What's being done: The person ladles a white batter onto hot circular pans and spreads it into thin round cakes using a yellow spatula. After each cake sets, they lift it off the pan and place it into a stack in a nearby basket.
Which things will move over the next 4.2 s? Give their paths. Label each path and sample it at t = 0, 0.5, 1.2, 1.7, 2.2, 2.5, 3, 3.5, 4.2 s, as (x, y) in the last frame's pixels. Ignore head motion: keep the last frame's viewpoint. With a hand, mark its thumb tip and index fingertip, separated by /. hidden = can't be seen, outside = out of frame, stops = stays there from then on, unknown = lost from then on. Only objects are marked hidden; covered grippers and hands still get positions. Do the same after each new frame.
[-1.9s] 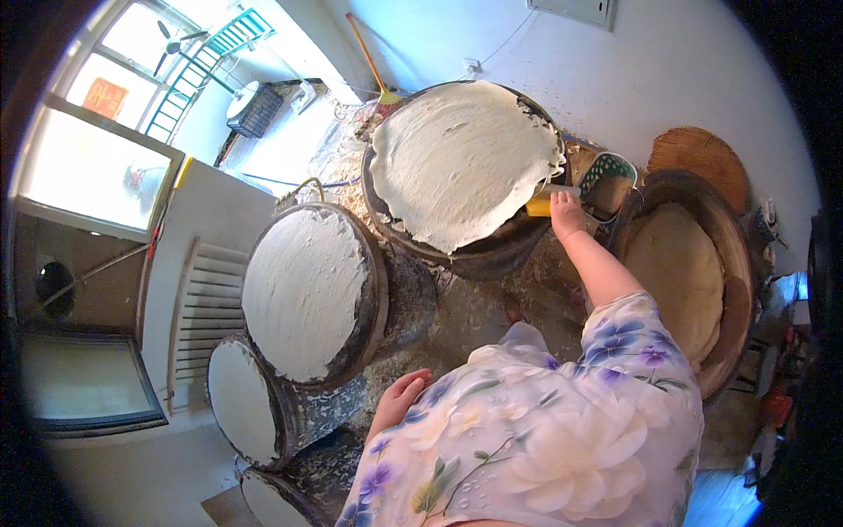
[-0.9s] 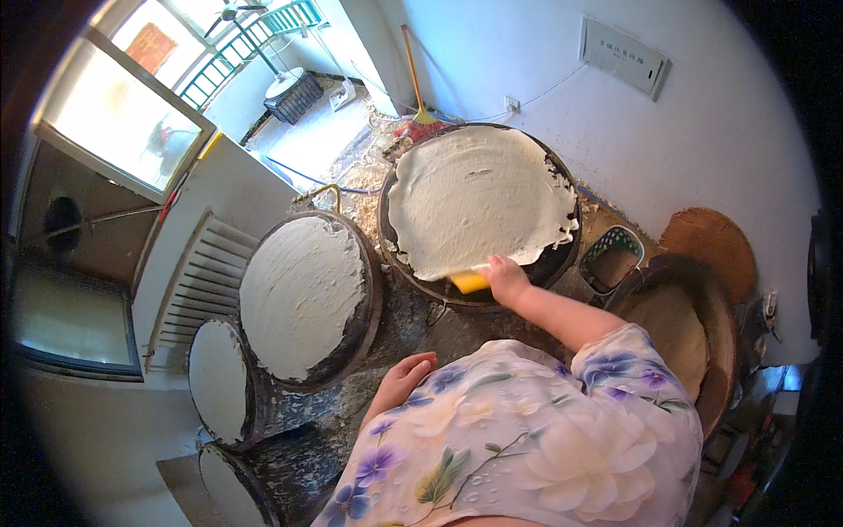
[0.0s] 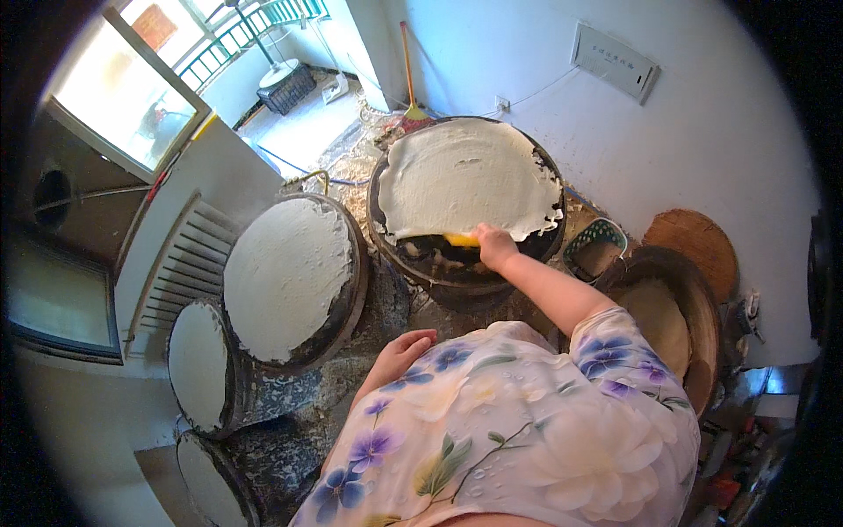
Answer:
yellow plastic scraper: (462, 238) (652, 190) (658, 437) (552, 237) (496, 124) (383, 163) (392, 393) outside outside
thin round cake: (468, 179) (598, 129) (639, 366) (648, 347) hidden hidden hidden hidden hidden
left hand: (427, 341)/(434, 334) (422, 337)/(430, 334) (447, 335)/(452, 335) (419, 329)/(423, 328) (394, 381)/(400, 382) (400, 400)/(406, 400) (380, 447)/(387, 440) (334, 516)/(338, 504) outside
right hand: (486, 243)/(478, 236) (649, 196)/(654, 188) (661, 427)/(664, 426) (573, 261)/(572, 253) (504, 134)/(506, 137) (401, 161)/(402, 163) (413, 388)/(409, 383) (342, 520)/(334, 525) outside/(323, 522)

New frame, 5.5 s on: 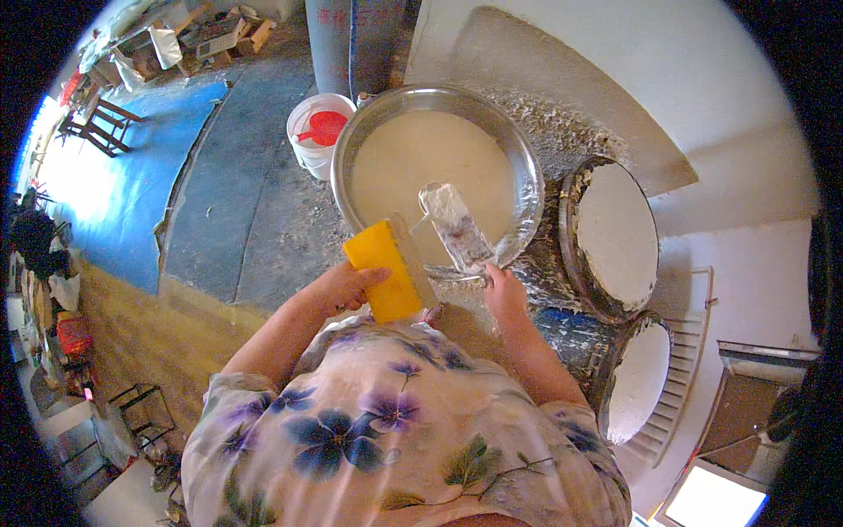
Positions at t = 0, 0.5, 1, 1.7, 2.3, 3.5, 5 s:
yellow plastic scraper: (389, 269) (374, 274) (376, 267) (340, 278) (384, 294) (435, 383) outside
metal spreader with wooden handle: (460, 233) (480, 213) (518, 280) (491, 271) (477, 267) (549, 365) outside
long-handled metal ladle: (427, 211) (438, 206) (435, 201) (415, 227) (452, 238) (573, 365) outside
left hand: (386, 271)/(387, 278) (364, 274)/(369, 273) (376, 274)/(371, 270) (336, 287)/(318, 282) (377, 294)/(380, 300) (422, 400)/(428, 364) outside
right hand: (491, 281)/(491, 265) (495, 269)/(500, 269) (517, 319)/(517, 329) (498, 307)/(500, 317) (475, 298)/(474, 308) (506, 382)/(502, 390) outside

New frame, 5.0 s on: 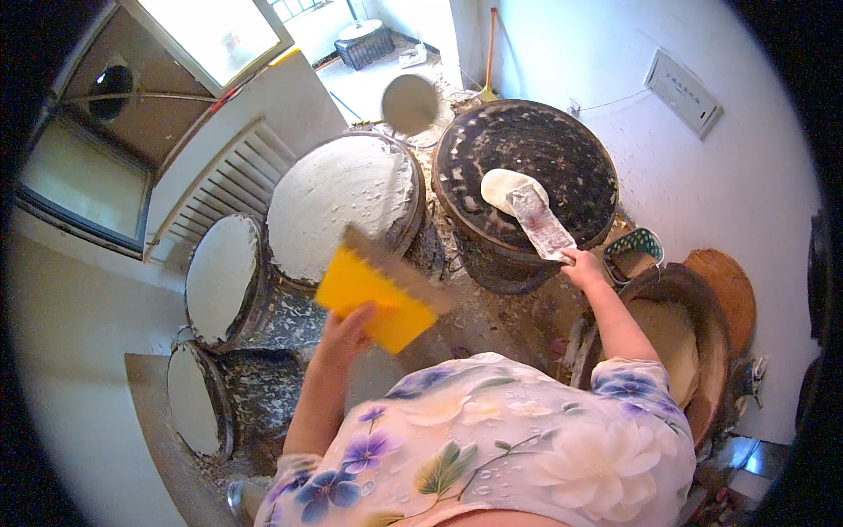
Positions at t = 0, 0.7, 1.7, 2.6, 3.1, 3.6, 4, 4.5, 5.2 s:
yellow plastic scraper: (382, 291) (275, 505) (302, 519) (299, 396) (372, 314) (367, 327) (381, 317) (377, 317) (371, 314)
metal spreader with wooden handle: (541, 223) (554, 237) (511, 223) (530, 214) (500, 208) (595, 203) (511, 182) (522, 171) (589, 172)
long-handled metal ladle: (408, 112) (244, 500) hidden hidden hidden hidden hidden hidden hidden
left hand: (365, 307)/(368, 298) (267, 501)/(270, 500) (297, 514)/(300, 511) (292, 403)/(300, 396) (351, 321)/(366, 312) (354, 332)/(368, 328) (367, 323)/(380, 319) (362, 321)/(376, 320) (358, 317)/(371, 315)
right hand: (563, 269)/(563, 251) (550, 281)/(556, 263) (522, 264)/(524, 248) (560, 253)/(552, 240) (522, 245)/(519, 228) (578, 240)/(586, 229) (542, 213)/(539, 212) (529, 214)/(529, 202) (572, 203)/(577, 195)

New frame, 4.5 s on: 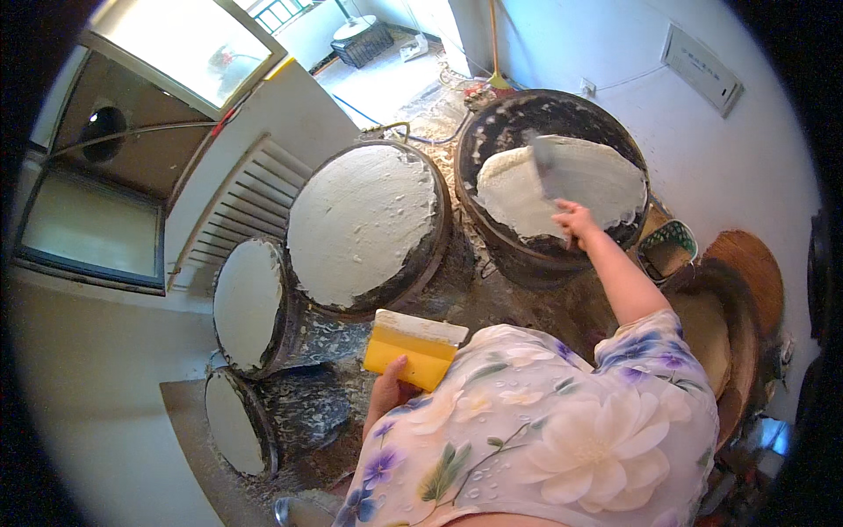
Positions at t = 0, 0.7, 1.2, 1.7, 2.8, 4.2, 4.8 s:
yellow plastic scraper: (414, 349) (408, 347) (416, 327) (423, 320) (419, 317) (335, 327) (344, 437)
metal spreader with wooden handle: (549, 171) (618, 166) (543, 145) (586, 144) (505, 143) (610, 119) (312, 208)
left hand: (400, 356)/(413, 351) (395, 352)/(407, 347) (405, 334)/(417, 331) (410, 326)/(420, 325) (408, 321)/(419, 322) (327, 331)/(332, 326) (340, 442)/(341, 435)
right hand: (559, 217)/(558, 204) (602, 201)/(607, 191) (567, 173)/(566, 171) (581, 176)/(581, 166) (539, 165)/(531, 158) (623, 146)/(623, 148) (364, 209)/(351, 204)

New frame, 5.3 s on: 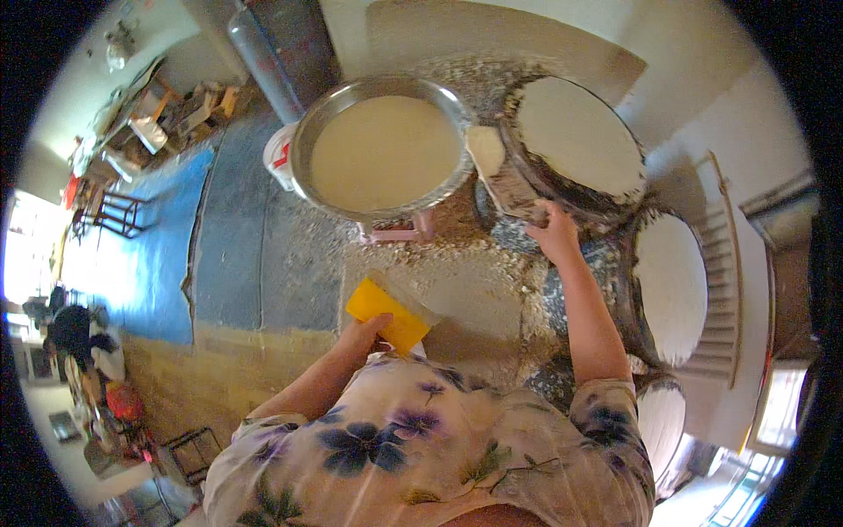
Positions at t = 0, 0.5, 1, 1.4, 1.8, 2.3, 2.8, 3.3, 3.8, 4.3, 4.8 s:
yellow plastic scraper: (390, 314) (380, 273) (487, 183) (506, 164) (557, 188) (626, 190) (661, 212) (619, 266) (595, 251) (571, 354) (492, 437)
metal spreader with wooden handle: (503, 178) (424, 211) (419, 201) stops
thin round cake with ragged edge: (577, 137) (577, 137) (577, 137) (577, 137) (577, 137) (577, 137) (577, 137) (580, 130) (613, 50) (601, 92) (603, 309)
left hand: (386, 317)/(391, 315) (374, 278)/(378, 278) (504, 215)/(499, 216) (497, 212)/(497, 218) (497, 215)/(497, 222) (481, 208)/(476, 221) (553, 188)/(546, 182) (587, 173)/(583, 169) (608, 37)/(605, 27) (635, 84)/(635, 73) (648, 324)/(653, 308)
right hand: (535, 222)/(540, 205) (443, 224)/(444, 234) (502, 202)/(498, 186) (507, 175)/(508, 177) (560, 201)/(562, 202) (625, 201)/(625, 203) (659, 215)/(658, 218) (622, 277)/(619, 271) (593, 257)/(594, 254) (573, 365)/(569, 359) (493, 442)/(492, 438)

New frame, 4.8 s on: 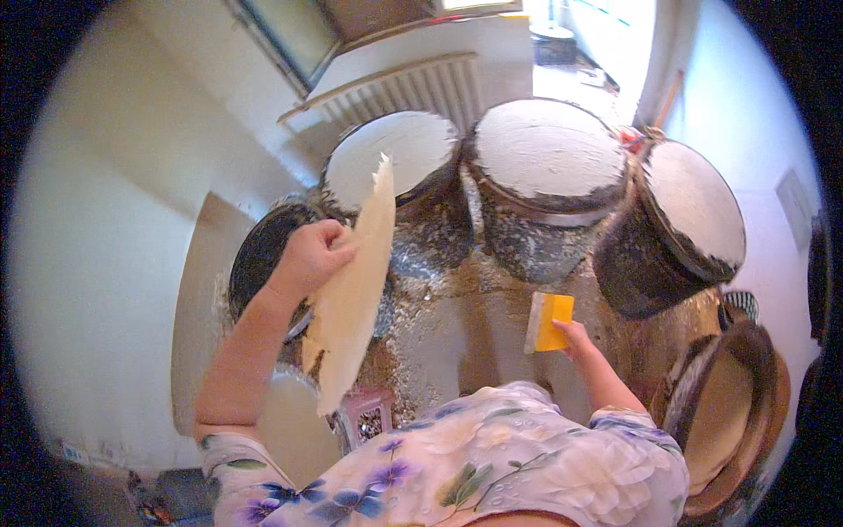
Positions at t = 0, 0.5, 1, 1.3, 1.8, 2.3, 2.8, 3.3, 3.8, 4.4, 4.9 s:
yellow plastic scraper: (549, 323) (657, 388) (728, 482) (701, 482) (695, 438) (592, 327) (372, 324) (289, 330) (242, 257) (308, 319) (325, 456)
thin round cake with ragged edge: (353, 290) (718, 315) (752, 405) (725, 410) (711, 409) hidden hidden hidden hidden hidden hidden
left hand: (349, 249)/(336, 248) (742, 322)/(734, 314) (776, 333)/(773, 333) (719, 356)/(712, 354) (577, 386)/(574, 389) (483, 411)/(485, 411) (396, 441)/(405, 431) (339, 399)/(350, 393) (325, 371)/(337, 369) (316, 352)/(324, 348) (327, 460)/(329, 451)
right hand: (553, 321)/(551, 321) (665, 391)/(653, 386) (725, 488)/(724, 483) (699, 482)/(698, 481) (696, 439)/(694, 437) (599, 338)/(597, 324) (385, 325)/(382, 318) (296, 320)/(290, 321) (247, 253)/(250, 251) (314, 306)/(318, 305) (328, 375)/(327, 370)

